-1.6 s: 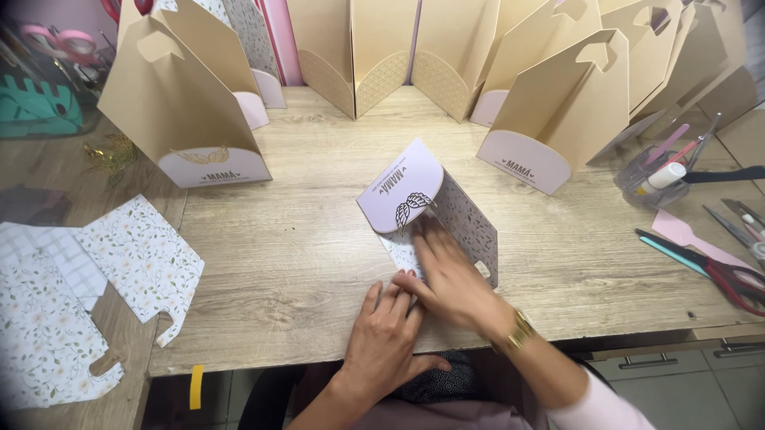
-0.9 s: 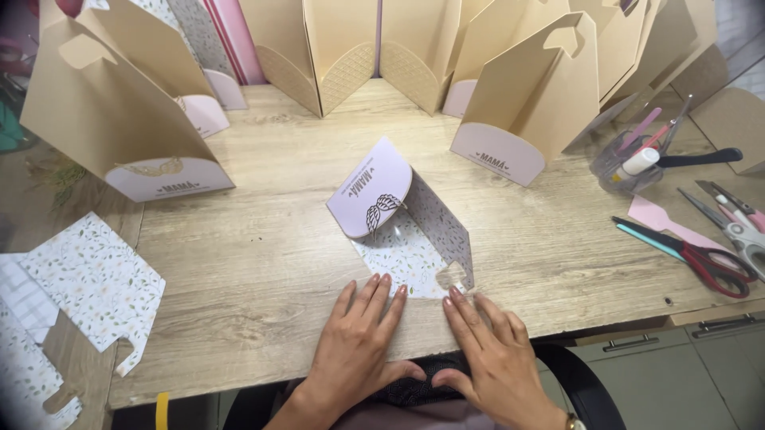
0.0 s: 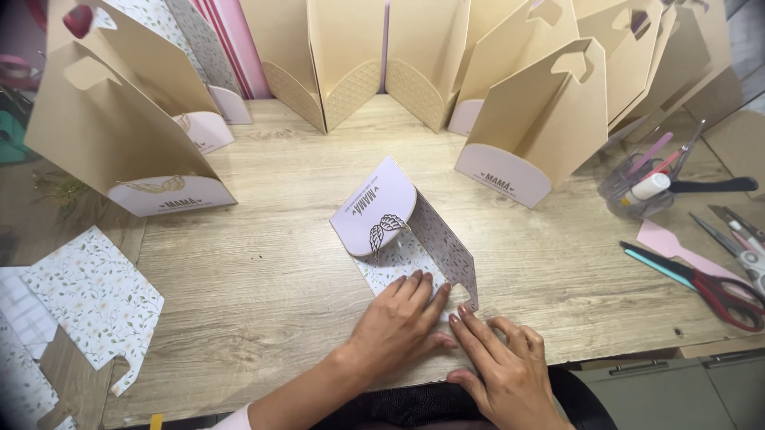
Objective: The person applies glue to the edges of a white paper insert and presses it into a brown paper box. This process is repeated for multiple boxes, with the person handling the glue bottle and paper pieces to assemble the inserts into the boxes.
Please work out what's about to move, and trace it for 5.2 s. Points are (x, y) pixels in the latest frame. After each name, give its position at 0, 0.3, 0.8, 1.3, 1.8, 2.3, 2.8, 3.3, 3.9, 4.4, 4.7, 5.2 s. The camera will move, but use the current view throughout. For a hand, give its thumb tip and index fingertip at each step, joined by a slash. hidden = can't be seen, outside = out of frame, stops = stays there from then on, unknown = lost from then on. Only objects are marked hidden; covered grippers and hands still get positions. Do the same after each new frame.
floral-lined brown paper box with lilac MAMÁ label: (406, 236) (406, 236) (385, 172) (328, 131) (331, 126) (326, 135) (284, 77) (150, 60) (146, 85) stops
unlined brown paper box with lilac MAMÁ label: (129, 137) (129, 137) (129, 137) (129, 137) (76, 131) (81, 149) stops
brown paper box with lilac MAMÁ label: (165, 72) (165, 72) (165, 72) (165, 72) (165, 72) (159, 51) (71, 62) (198, 297) (214, 286) (341, 240) (409, 265) (409, 278)
left hand: (454, 344)/(448, 283) (446, 331)/(442, 282) (309, 272)/(303, 241) (41, 114)/outside outside (114, 10)/(112, 15) outside (117, 342)/(102, 308) (144, 316)/(133, 283) (251, 251)/(260, 219) (302, 300)/(261, 255) (328, 289)/(335, 240)
right hand: (447, 373)/(454, 320) (479, 315)/(498, 301) (462, 156)/(464, 158) (351, 50)/(367, 23) (330, 183)/(338, 151) (378, 157)/(373, 125) (332, 99)/(328, 70) (206, 78)/(196, 55) (179, 87)/(188, 49) (375, 162)/(359, 147) (467, 253)/(469, 237) (460, 303)/(459, 296)

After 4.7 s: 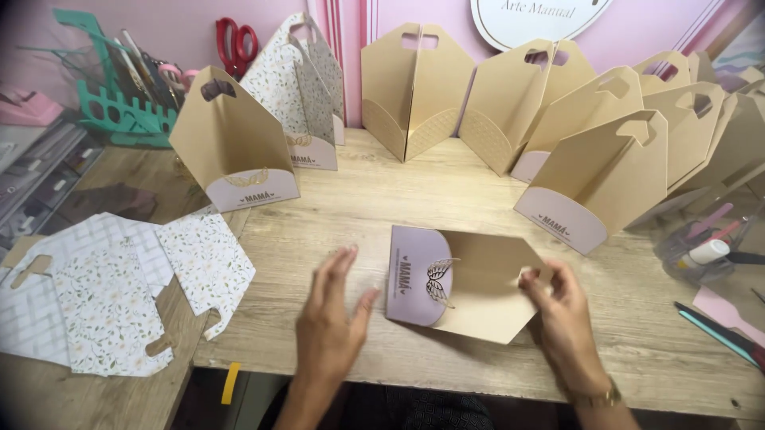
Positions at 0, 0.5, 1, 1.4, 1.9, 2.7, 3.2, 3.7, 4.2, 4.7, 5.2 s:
floral paper insert with white back: (112, 305) (112, 305) (112, 305) (104, 326) (80, 335) (436, 282) (403, 309) (405, 313) (390, 316) stops
white glue bottle with yellow tip: (705, 253) (705, 253) (705, 253) (705, 253) (705, 253) (705, 253) (705, 253) (729, 237) (481, 376) (442, 400) (444, 390)
left hand: (375, 293)/(350, 247) (393, 291)/(406, 248) (156, 327)/(83, 322) (112, 346)/(50, 346) (72, 355)/(48, 352) (433, 332)/(396, 275) (370, 317)/(403, 278) (365, 324)/(397, 280) (366, 335)/(386, 289) (374, 337)/(387, 291) (376, 339)/(390, 290)
right hand: (524, 278)/(526, 265) (511, 325)/(510, 319) (506, 326)/(518, 317) (505, 334)/(515, 340) (503, 324)/(501, 313) (454, 352)/(456, 336) (654, 266)/(670, 270) (707, 229)/(729, 242) (481, 382)/(483, 366) (442, 407)/(447, 396) (443, 397)/(448, 389)

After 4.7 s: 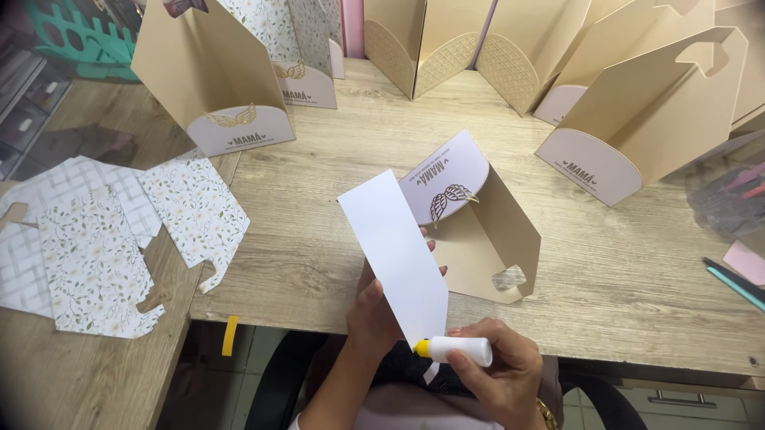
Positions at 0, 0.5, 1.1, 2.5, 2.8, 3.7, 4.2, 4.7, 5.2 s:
floral paper insert with white back: (398, 263) (398, 262) (394, 260) (390, 257) (391, 256) (398, 255) (409, 270) stops
white glue bottle with yellow tip: (455, 350) (457, 340) (461, 337) (459, 378) (468, 355) (488, 290) (488, 278) (485, 239) (483, 198)
left hand: (381, 283)/(395, 233) (382, 286)/(397, 232) (381, 286)/(398, 231) (386, 278)/(406, 228) (384, 280)/(406, 230) (393, 286)/(419, 235) (394, 291)/(421, 238) stops
right hand: (451, 353)/(457, 342) (453, 343)/(457, 335) (458, 340)/(464, 334) (450, 388)/(462, 372) (462, 363)/(471, 347) (479, 290)/(483, 297) (479, 273)/(483, 282) (474, 234)/(478, 243) (469, 188)/(474, 199)

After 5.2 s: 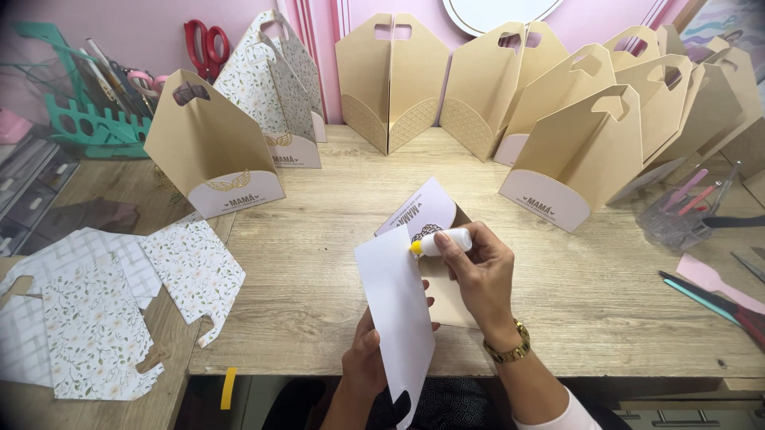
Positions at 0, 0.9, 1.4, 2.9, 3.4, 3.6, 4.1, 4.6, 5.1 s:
floral paper insert with white back: (397, 314) (397, 324) (399, 324) (385, 307) (367, 309) (381, 300) (394, 304) (418, 322) (524, 343)
white glue bottle with yellow tip: (443, 242) (409, 235) (395, 248) (425, 368) (597, 292) (747, 233) (699, 213) (688, 222) (688, 222)
left hand: (380, 335)/(404, 284) (381, 336)/(407, 282) (380, 333)/(402, 285) (370, 329)/(383, 277) (431, 334)/(454, 291) (450, 354)/(478, 316) (379, 424)/(406, 377) (397, 327)/(426, 291) (404, 285)/(363, 217)
right hand: (437, 236)/(443, 245) (406, 232)/(418, 244) (390, 245)/(397, 251) (419, 365)/(418, 363) (596, 295)/(615, 288) (742, 221)/(756, 234) (678, 209)/(708, 211) (480, 379)/(470, 363) (542, 365)/(628, 350)

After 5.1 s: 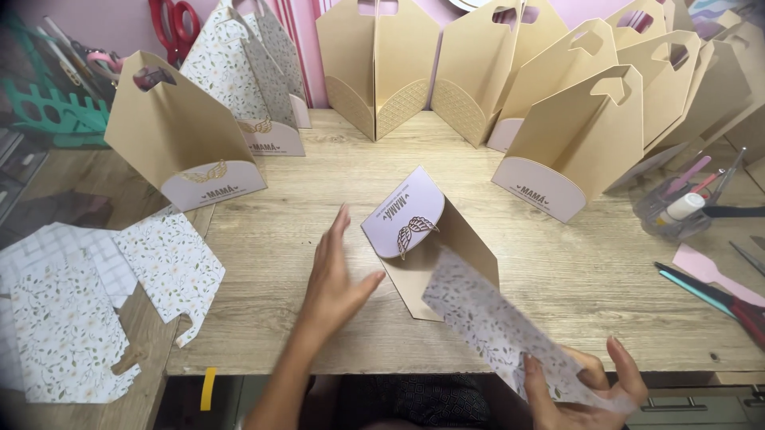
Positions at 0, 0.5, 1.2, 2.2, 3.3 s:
floral paper insert with white back: (508, 334) (492, 298) (472, 270) (461, 267) (446, 274)
left hand: (388, 275)/(344, 206) (405, 284)/(369, 210) (404, 286)/(365, 221) (447, 326)/(439, 294) (445, 322)/(443, 297)
right hand: (525, 357)/(612, 343) (508, 322)/(566, 302) (475, 281)/(518, 257) (466, 278)/(502, 248) (494, 326)/(488, 307)

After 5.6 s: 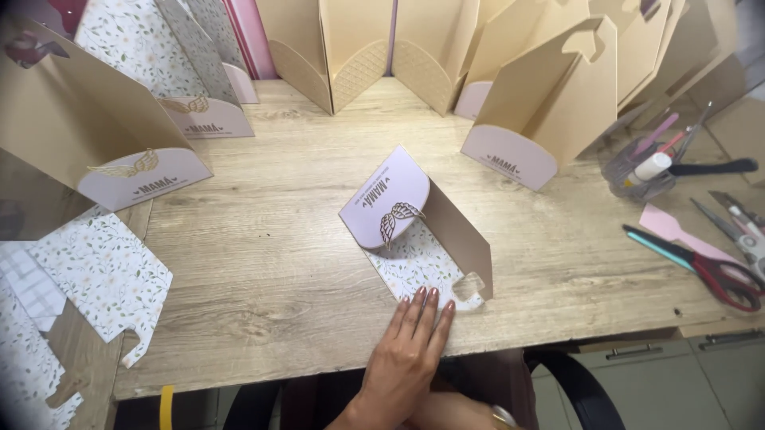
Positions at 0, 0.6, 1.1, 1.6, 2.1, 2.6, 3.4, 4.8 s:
floral paper insert with white back: (418, 265) (418, 265) (418, 265) (408, 254) (396, 257) (396, 256) (409, 262) (405, 265)
left hand: (429, 340)/(453, 304) (434, 342)/(452, 307) (454, 390)/(440, 311) (447, 288)/(440, 246) (421, 239)/(425, 250) (421, 247)/(424, 253) (456, 374)/(418, 306) (470, 379)/(425, 302)
right hand: outside/(432, 400) (460, 339)/(464, 310) (445, 326)/(447, 287) (444, 324)/(443, 295) (441, 320)/(439, 291) (442, 317)/(439, 287) (428, 312)/(420, 285) (350, 260)/(381, 248)

